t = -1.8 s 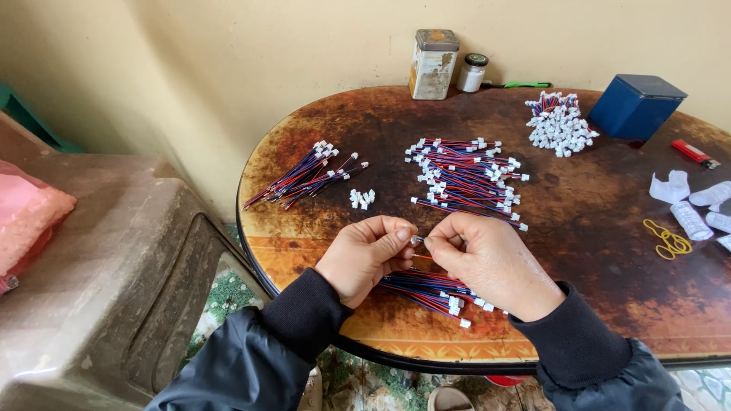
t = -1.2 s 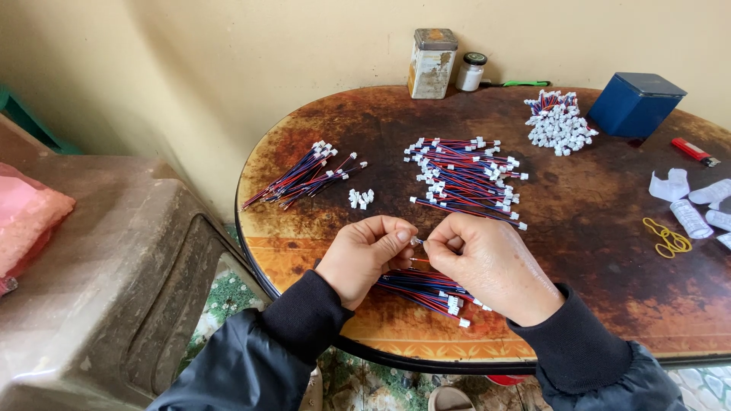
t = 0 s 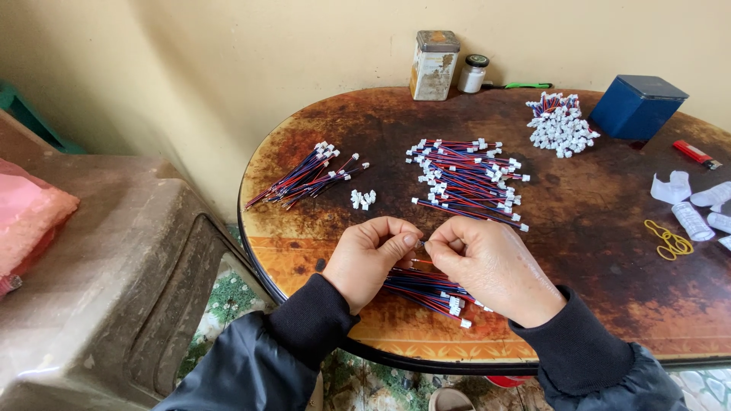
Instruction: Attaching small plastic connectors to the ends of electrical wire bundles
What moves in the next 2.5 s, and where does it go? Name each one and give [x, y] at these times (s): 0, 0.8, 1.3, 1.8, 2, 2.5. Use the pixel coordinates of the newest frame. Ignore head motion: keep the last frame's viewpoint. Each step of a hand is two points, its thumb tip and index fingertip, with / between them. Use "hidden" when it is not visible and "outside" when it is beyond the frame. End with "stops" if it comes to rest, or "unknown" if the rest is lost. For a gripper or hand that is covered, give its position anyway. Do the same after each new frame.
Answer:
red, blue and black wire bundle: [425, 259] [424, 253] [423, 250] [424, 255] [422, 256] [415, 246]
right hand: [433, 250]/[433, 256] [431, 244]/[429, 249] [430, 239]/[429, 244] [429, 244]/[430, 249] [426, 243]/[426, 248] [431, 238]/[422, 240]

